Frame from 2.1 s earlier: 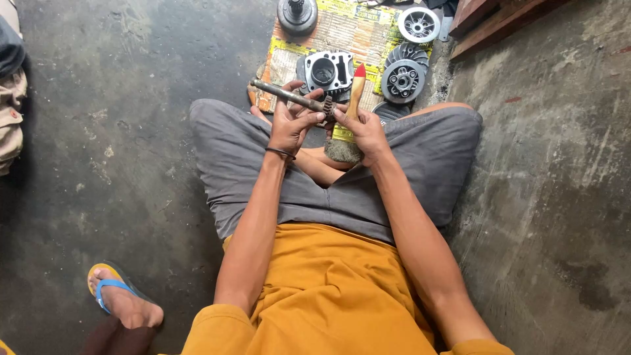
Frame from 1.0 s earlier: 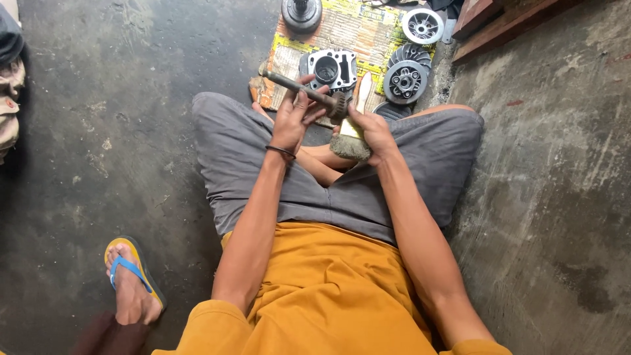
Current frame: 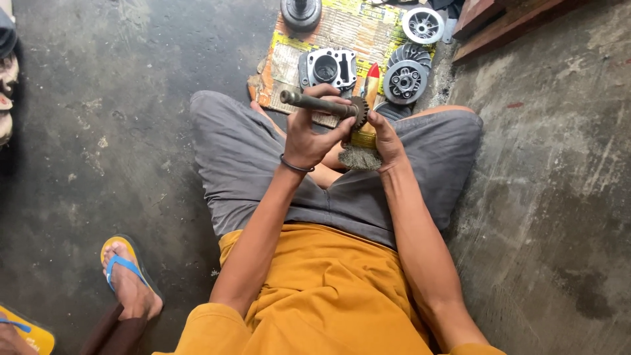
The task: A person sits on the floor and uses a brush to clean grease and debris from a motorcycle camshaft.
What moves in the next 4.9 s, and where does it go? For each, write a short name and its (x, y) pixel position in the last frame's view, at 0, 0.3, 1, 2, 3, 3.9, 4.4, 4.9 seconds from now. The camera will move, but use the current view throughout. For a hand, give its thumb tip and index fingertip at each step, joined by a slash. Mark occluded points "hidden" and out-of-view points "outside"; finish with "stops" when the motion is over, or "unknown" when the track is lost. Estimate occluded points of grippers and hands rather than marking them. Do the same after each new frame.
metal shaft with gear: (328, 106) (320, 119) (312, 118) (337, 90) (331, 108) (328, 102) (330, 108) (328, 110)
left hand: (356, 117)/(338, 96) (350, 125)/(339, 89) (355, 132)/(350, 95) (302, 150)/(321, 109) (352, 117)/(345, 89) (340, 108)/(332, 88) (349, 118)/(332, 90) (349, 124)/(336, 88)
right hand: (372, 117)/(354, 109) (366, 123)/(351, 117) (355, 112)/(351, 117) (383, 87)/(356, 92) (358, 103)/(359, 105) (344, 114)/(351, 102) (352, 104)/(355, 102) (349, 106)/(354, 99)

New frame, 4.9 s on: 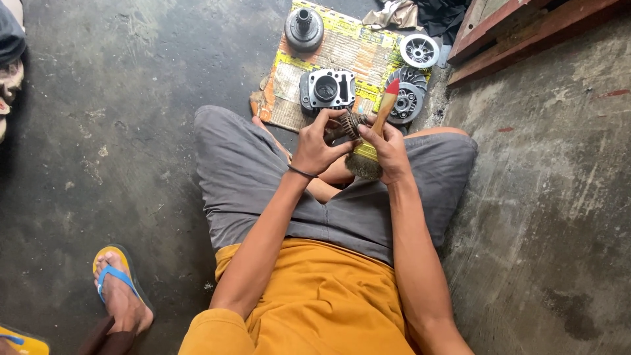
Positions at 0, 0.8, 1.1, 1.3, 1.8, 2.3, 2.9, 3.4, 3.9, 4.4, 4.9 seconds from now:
right hand: (358, 127)/(363, 120) (356, 127)/(359, 122) (356, 124)/(359, 124) (355, 124)/(358, 125) (353, 121)/(356, 126) (354, 120)/(357, 127) (361, 118)/(364, 127) (355, 121)/(359, 128) (351, 145)/(351, 124) (352, 126)/(354, 130) (351, 123)/(361, 145)

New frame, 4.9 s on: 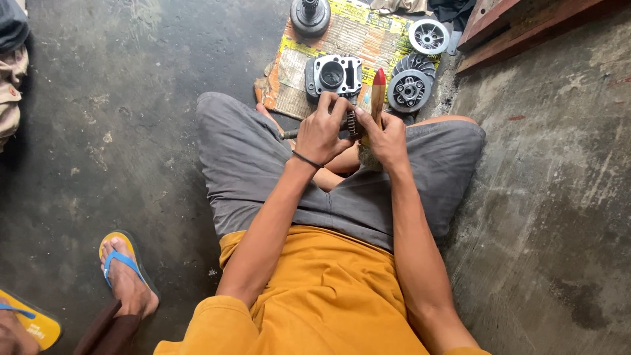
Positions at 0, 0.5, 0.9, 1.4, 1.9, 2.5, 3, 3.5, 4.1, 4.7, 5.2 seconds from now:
metal shaft with gear: (333, 126) (336, 128) (338, 125) (340, 126) (339, 127) (339, 128) (332, 118) (328, 114) (323, 132) (325, 131) (318, 112)
wooden paintbrush with red tip: (376, 117) (376, 117) (381, 117) (384, 119) (383, 119) (384, 120) (387, 118) (395, 118) (390, 114) (360, 124) (358, 134)
left hand: (349, 136)/(350, 111) (356, 142)/(352, 109) (358, 139)/(356, 106) (362, 140)/(357, 107) (363, 142)/(358, 108) (363, 143)/(359, 108) (357, 127)/(349, 91) (348, 120)/(341, 98) (319, 96)/(330, 93) (316, 91)/(321, 86) (293, 83)/(312, 86)
right hand: (355, 113)/(364, 136) (356, 112)/(364, 132) (359, 111)/(363, 125) (361, 120)/(362, 115) (364, 117)/(365, 119) (361, 120)/(363, 118) (382, 104)/(369, 107) (390, 106)/(382, 102) (372, 108)/(382, 89) (344, 125)/(345, 108) (345, 149)/(343, 136)

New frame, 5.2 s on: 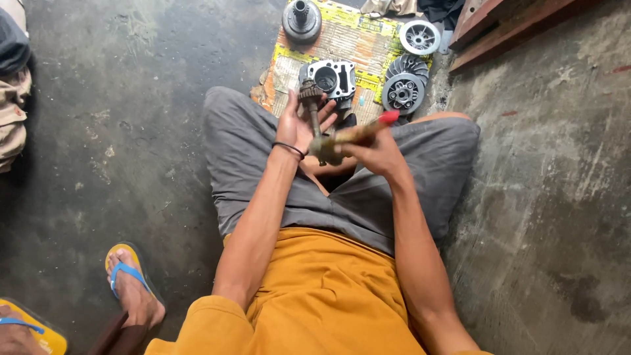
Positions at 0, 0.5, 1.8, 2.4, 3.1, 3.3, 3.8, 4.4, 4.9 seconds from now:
metal shaft with gear: (314, 116) (316, 142) (323, 131) (322, 133) (314, 132) stops
wooden paintbrush with red tip: (353, 136) (386, 113) (379, 115) (371, 116) (367, 126) (365, 121) (372, 117) (362, 119) (374, 114)
left hand: (288, 89)/(307, 90) (296, 96)/(331, 108) (311, 103)/(331, 118) (314, 106)/(326, 128) (302, 96)/(326, 105) (317, 95)/(324, 96) (311, 100)/(320, 107) (305, 97)/(317, 105) (327, 110)/(311, 100)
right hand: (340, 151)/(338, 139) (358, 113)/(369, 100) (356, 119)/(365, 110) (351, 122)/(357, 114) (351, 129)/(351, 115) (340, 129)/(343, 112) (345, 124)/(351, 108) (342, 125)/(346, 107) (350, 120)/(361, 104)

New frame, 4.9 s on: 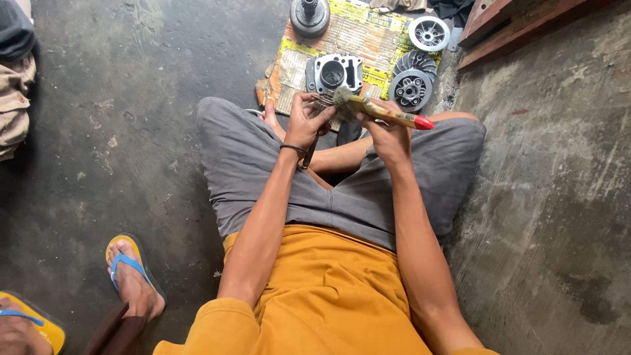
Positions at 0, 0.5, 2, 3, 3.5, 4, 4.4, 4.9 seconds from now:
metal shaft with gear: (315, 131) (318, 132) (320, 128) (331, 128) (343, 132) (342, 132) (332, 135) (328, 134)
wooden paintbrush with red tip: (380, 110) (378, 111) (383, 114) (383, 104) (380, 98) (377, 91) (375, 85) (387, 99)
left hand: (332, 106)/(316, 95) (335, 104)/(321, 93) (327, 105)/(333, 96) (341, 114)/(345, 107) (342, 124)/(346, 115) (342, 122)/(346, 112) (333, 120)/(337, 111) (329, 118)/(334, 108)
right hand: (355, 117)/(367, 100) (350, 114)/(359, 96) (359, 118)/(364, 99) (360, 116)/(363, 104) (287, 213)/(295, 197) (288, 216)/(300, 203) (349, 97)/(357, 102) (365, 110)/(371, 107)

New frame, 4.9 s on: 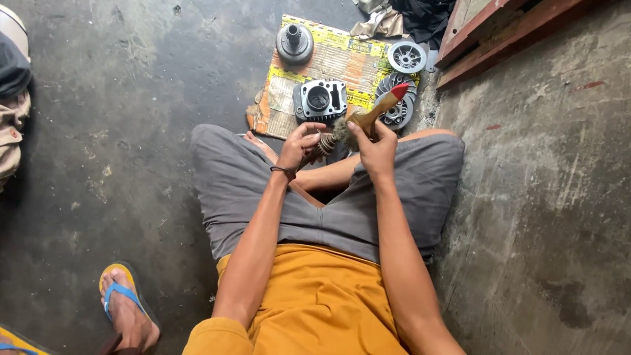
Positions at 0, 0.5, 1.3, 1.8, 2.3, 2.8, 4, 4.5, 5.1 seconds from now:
metal shaft with gear: (317, 151) (309, 149) (276, 139) (285, 141) (297, 147) (298, 148) (306, 153) (318, 135) (314, 147)
wooden paintbrush with red tip: (370, 116) (376, 118) (341, 144) (349, 116) (358, 112) stops
small black cloth: (338, 152) (338, 152) (338, 152) (338, 152) (338, 152) (338, 152) (342, 164) (341, 162) (330, 168)
left hand: (317, 135)/(321, 126) (311, 124)/(317, 120) (244, 116)/(273, 115) (256, 112)/(284, 116) (274, 119)/(298, 123) (271, 123)/(298, 126) (276, 125)/(306, 127) (297, 105)/(320, 104) (297, 123)/(325, 124)
right hand: (350, 127)/(356, 124) (354, 124)/(363, 125) (331, 165)/(333, 151) (354, 135)/(362, 125) (348, 145)/(349, 144) (329, 157)/(341, 152) (332, 147)/(336, 143) (323, 154)/(329, 141) (315, 160)/(322, 155)

